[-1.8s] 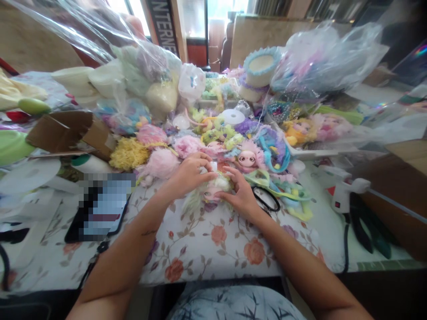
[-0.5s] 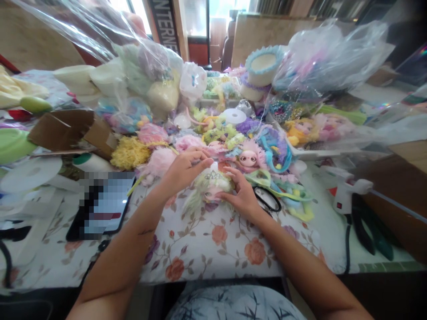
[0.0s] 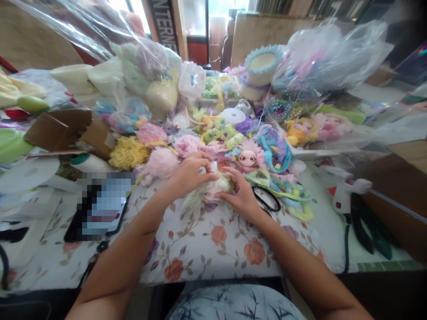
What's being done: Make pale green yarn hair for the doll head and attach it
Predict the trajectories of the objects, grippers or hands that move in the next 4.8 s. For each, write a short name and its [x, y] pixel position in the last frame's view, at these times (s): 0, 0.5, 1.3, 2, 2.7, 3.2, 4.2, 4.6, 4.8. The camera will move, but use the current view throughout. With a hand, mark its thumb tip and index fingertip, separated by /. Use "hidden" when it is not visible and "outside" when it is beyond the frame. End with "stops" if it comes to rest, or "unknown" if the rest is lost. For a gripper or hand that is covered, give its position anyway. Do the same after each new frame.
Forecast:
left hand: [219, 175]/[210, 178] [219, 176]/[209, 178] [214, 174]/[208, 168] [217, 194]/[207, 166] [216, 193]/[206, 167] [216, 194]/[206, 167] [217, 192]/[206, 167] [221, 192]/[207, 168] [221, 193]/[209, 171]
right hand: [214, 195]/[222, 169] [214, 195]/[221, 169] [214, 195]/[222, 168] [239, 174]/[239, 158] [237, 170]/[238, 155] [252, 160]/[258, 151] [242, 182]/[243, 168] [223, 206]/[231, 169] [224, 200]/[229, 172]

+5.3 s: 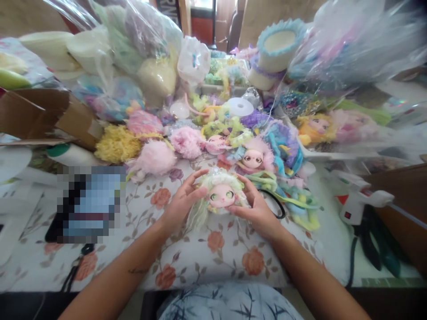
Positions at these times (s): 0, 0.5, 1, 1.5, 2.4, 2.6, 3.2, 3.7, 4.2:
doll head with pale green yarn hair: [221, 193] [223, 189] [226, 190] [218, 199] [218, 198] [219, 197] [217, 202] [226, 195] [227, 194]
left hand: [207, 187]/[207, 170] [220, 206]/[209, 168] [185, 170]/[184, 160] [210, 189]/[205, 168] [214, 193]/[205, 166] [212, 189]/[208, 179] [205, 182]/[203, 176] [228, 176]/[223, 179] [230, 175]/[224, 179]
right hand: [228, 206]/[233, 175] [227, 199]/[233, 174] [228, 201]/[239, 172] [221, 215]/[229, 177] [220, 216]/[228, 176] [219, 216]/[227, 176] [219, 217]/[227, 177] [225, 208]/[236, 172] [228, 204]/[239, 171]

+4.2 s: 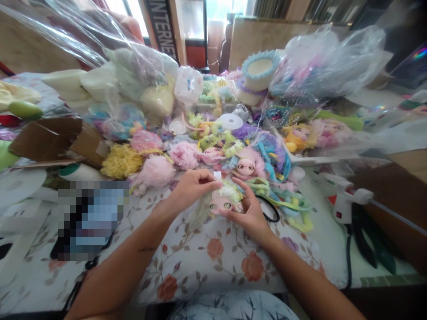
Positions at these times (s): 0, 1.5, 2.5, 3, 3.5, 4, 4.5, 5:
doll head with pale green yarn hair: [222, 200] [224, 200] [224, 202] [225, 202] [226, 203] [219, 208] [217, 212] [215, 211]
left hand: [223, 182]/[219, 187] [222, 184]/[223, 185] [226, 175]/[225, 171] [228, 185]/[221, 187] [227, 179]/[225, 178] [207, 171]/[227, 186] [219, 186]/[224, 184] [215, 177]/[230, 178]
right hand: [223, 209]/[233, 179] [223, 210]/[232, 181] [226, 212]/[234, 180] [226, 212]/[233, 181] [226, 212]/[234, 181] [222, 221]/[230, 183] [220, 225]/[227, 185] [219, 222]/[229, 182]

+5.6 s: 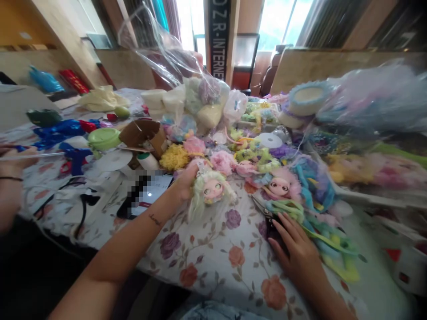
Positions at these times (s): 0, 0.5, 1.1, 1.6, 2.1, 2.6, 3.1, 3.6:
doll head with pale green yarn hair: [211, 188] [238, 186] [216, 184] [222, 224] [232, 218] [241, 212] [246, 222] [246, 221]
black-handled scissors: [269, 218] [269, 218] [269, 218] [277, 220] [289, 215] stops
left hand: [208, 163]/[219, 167] [227, 160]/[249, 170] [205, 162]/[224, 165] [231, 194]/[238, 209] unknown
right hand: [271, 237]/[271, 219] [235, 228]/[229, 218] [240, 247]/[237, 252] [278, 239]/[279, 221] [288, 232]/[289, 215] stops

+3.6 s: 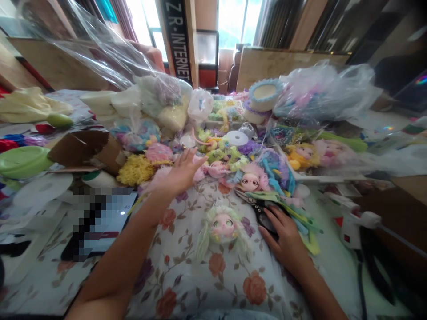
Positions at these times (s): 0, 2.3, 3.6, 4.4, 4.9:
curly light pink yarn doll hair: [196, 170] [199, 155] [227, 183] [238, 167] [215, 176]
left hand: [191, 175]/[205, 159] [204, 160]/[210, 162] [218, 186]/[222, 183] [233, 196]/[241, 175] [211, 183]/[226, 171]
right hand: [262, 226]/[263, 209] [215, 192]/[224, 203] [223, 186]/[227, 198] [232, 176]/[233, 177] [235, 196]/[229, 184]

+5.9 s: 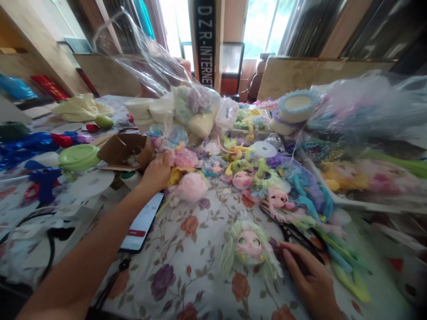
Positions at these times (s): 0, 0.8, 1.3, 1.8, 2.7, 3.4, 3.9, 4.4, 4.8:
doll head with pale green yarn hair: [248, 242] [248, 242] [248, 242] [248, 242] [248, 242] [249, 244] [245, 240] [232, 214] [232, 214]
fluffy yellow yarn doll hair: [173, 177] [161, 181] stops
left hand: [170, 166]/[173, 155] [189, 170]/[189, 173] [156, 148]/[152, 144] unknown
right hand: [285, 254]/[281, 246] [285, 252]/[280, 246] [285, 251]/[280, 245] [286, 251]/[280, 245] [289, 244]/[294, 231] [252, 270]/[267, 225] [252, 259]/[257, 223] [237, 234]/[246, 204] [265, 233]/[269, 210]

